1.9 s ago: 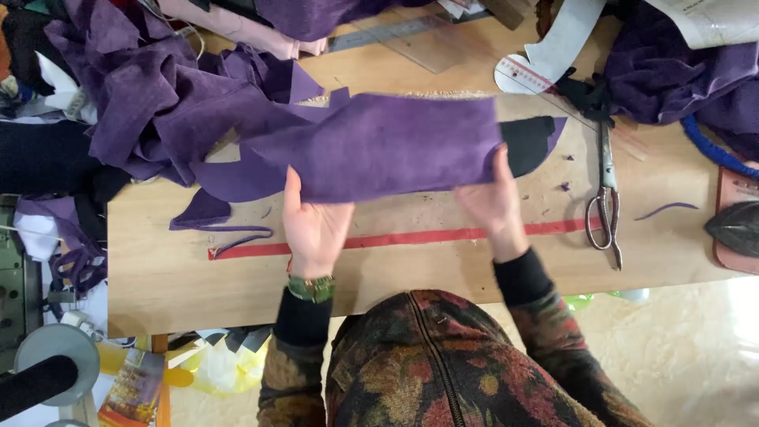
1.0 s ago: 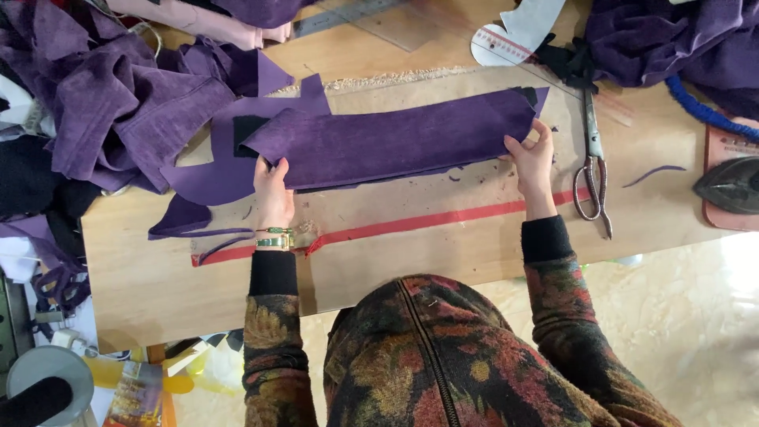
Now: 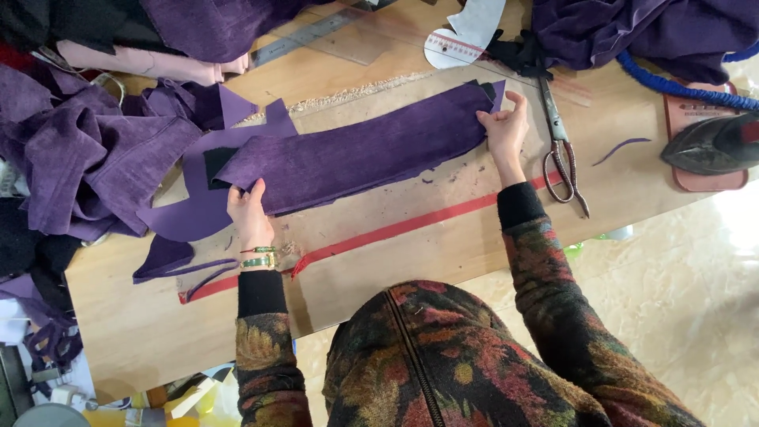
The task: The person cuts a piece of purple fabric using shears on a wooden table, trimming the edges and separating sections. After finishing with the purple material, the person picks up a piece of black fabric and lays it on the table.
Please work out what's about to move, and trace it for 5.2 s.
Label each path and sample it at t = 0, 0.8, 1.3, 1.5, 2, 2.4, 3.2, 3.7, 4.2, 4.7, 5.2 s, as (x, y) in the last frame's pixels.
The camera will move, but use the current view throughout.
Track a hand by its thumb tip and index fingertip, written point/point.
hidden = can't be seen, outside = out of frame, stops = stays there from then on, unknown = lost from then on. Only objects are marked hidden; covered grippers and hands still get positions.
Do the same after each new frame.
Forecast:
left hand: (262, 177)/(244, 170) (211, 178)/(192, 168) (217, 164)/(196, 151) (222, 165)/(202, 152) (277, 197)/(238, 181) (278, 206)/(241, 193) (274, 204)/(244, 198) (274, 204)/(243, 198) (269, 200)/(241, 210) (270, 202)/(244, 204) (274, 197)/(244, 203)
right hand: (482, 112)/(508, 94) (488, 117)/(504, 101) (492, 122)/(505, 110) (494, 120)/(508, 110) (486, 122)/(505, 112) (488, 125)/(510, 110) (508, 126)/(521, 120) (494, 132)/(511, 122) (496, 133)/(509, 122) (494, 132)/(510, 123) (509, 119)/(513, 118)

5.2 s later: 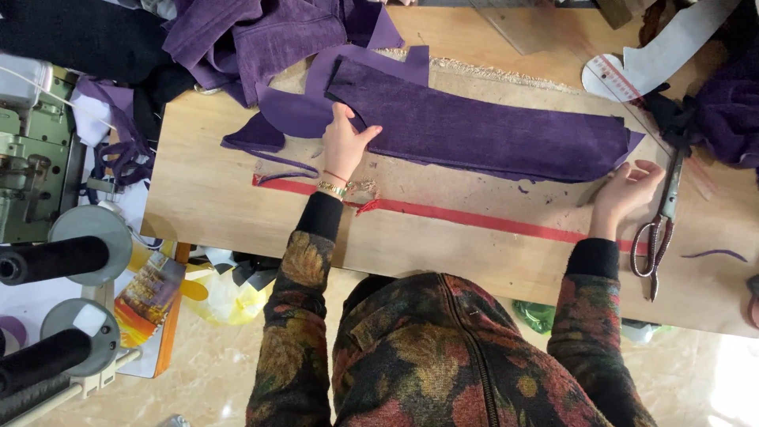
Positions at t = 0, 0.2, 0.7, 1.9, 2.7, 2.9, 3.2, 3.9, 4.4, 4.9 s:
large tailor's shears: (665, 217) (665, 217) (665, 217) (665, 217) (670, 219) (678, 215) (691, 232) (600, 192) (429, 197) (398, 182)
left hand: (380, 127)/(352, 118) (352, 127)/(346, 125) (354, 134)/(356, 131) (432, 166)/(433, 134) (575, 228)/(590, 193) (556, 228)/(564, 193) (535, 229)/(539, 216) (386, 114)/(372, 82) (369, 93)/(356, 74) (349, 75)/(341, 79)
right hand: (632, 167)/(640, 167) (577, 156)/(583, 150) (578, 153)/(586, 150) (630, 162)/(652, 154) (652, 251)/(684, 231) (660, 248)/(689, 235) (674, 257)/(707, 250) (630, 210)/(585, 199) (453, 207)/(429, 218) (420, 191)/(384, 185)

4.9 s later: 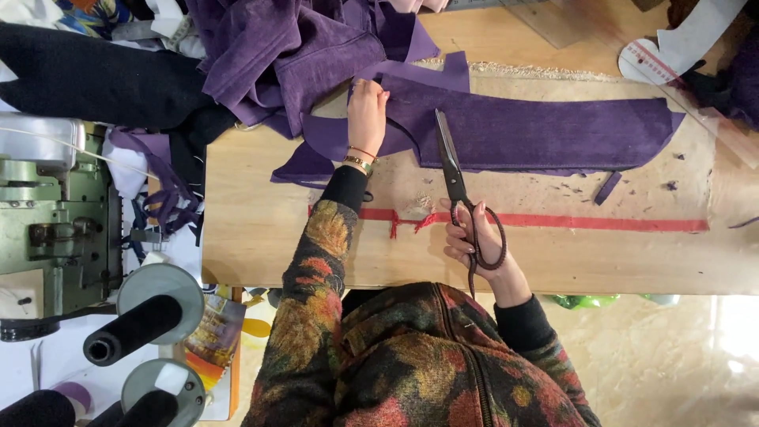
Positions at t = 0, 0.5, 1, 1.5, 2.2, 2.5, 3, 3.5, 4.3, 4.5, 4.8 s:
left hand: (387, 92)/(380, 97) (334, 99)/(326, 93) (392, 96)/(385, 104) (365, 90)/(363, 94) (385, 98)/(379, 101) (364, 92)/(357, 94) (382, 99)/(375, 102) (369, 93)/(358, 91) (387, 96)/(380, 98) (382, 91)/(376, 95) (399, 99)/(388, 100)

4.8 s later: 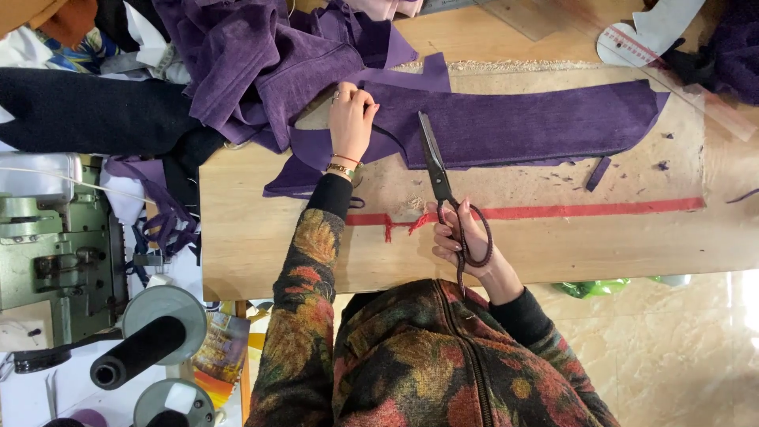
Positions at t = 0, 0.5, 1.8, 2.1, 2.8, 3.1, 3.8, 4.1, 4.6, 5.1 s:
left hand: (379, 104)/(368, 107) (365, 100)/(358, 107) (364, 105)/(353, 112) (351, 105)/(342, 110) (360, 105)/(353, 110) (338, 102)/(328, 103) (370, 103)/(364, 105) (332, 93)/(328, 95) (364, 102)/(355, 107) (324, 102)/(311, 90)

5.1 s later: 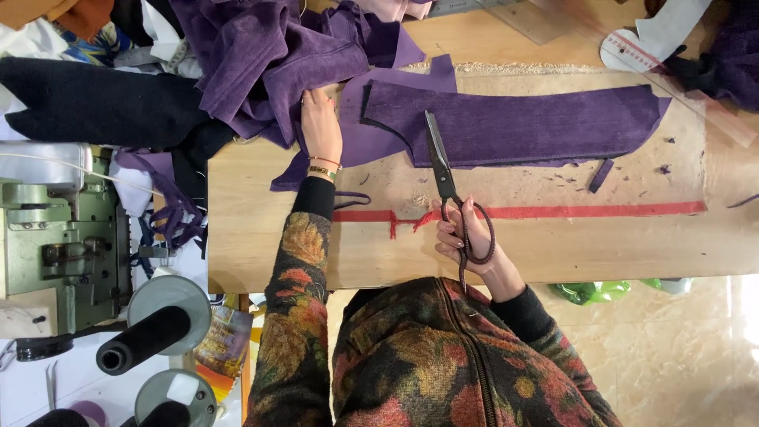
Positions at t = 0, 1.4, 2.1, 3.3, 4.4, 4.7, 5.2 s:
large tailor's shears: (447, 195) (623, 214) (622, 193) (622, 192) (637, 189) (633, 190) (643, 183)
left hand: (331, 102)/(319, 89) (612, 162)/(631, 131) (615, 142)/(631, 128) (620, 138)/(634, 130) (616, 137)/(628, 128) (617, 136)/(625, 129) (620, 133)/(621, 130)
right hand: (470, 197)/(432, 203) (649, 223)/(602, 210) (639, 195)/(598, 189) (633, 193)/(600, 194) (640, 190)/(620, 197) (633, 191)/(615, 203) (649, 182)/(628, 198)

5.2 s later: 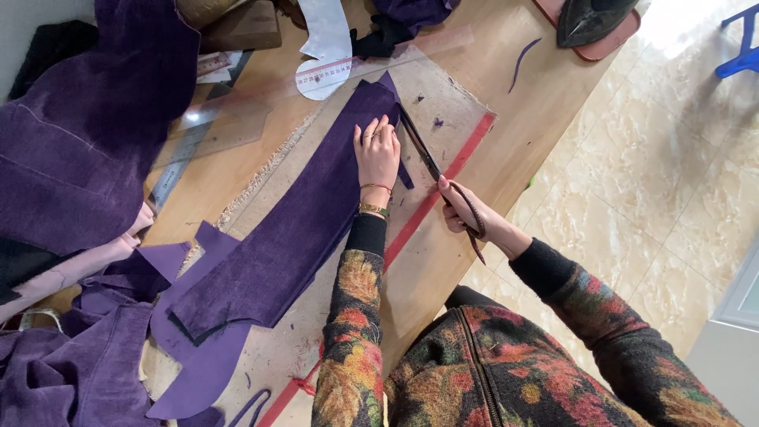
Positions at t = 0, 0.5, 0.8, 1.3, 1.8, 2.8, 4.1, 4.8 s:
large tailor's shears: (436, 177) (425, 176) (415, 173) (411, 172) (410, 169) (417, 176) (409, 171) (464, 138)
right hand: (438, 176)/(441, 194) (428, 172)/(413, 188) (417, 171)/(403, 187) (413, 167)/(395, 182) (416, 166)/(397, 180) (422, 173)/(399, 188) (411, 168)/(395, 183) (469, 115)/(477, 163)

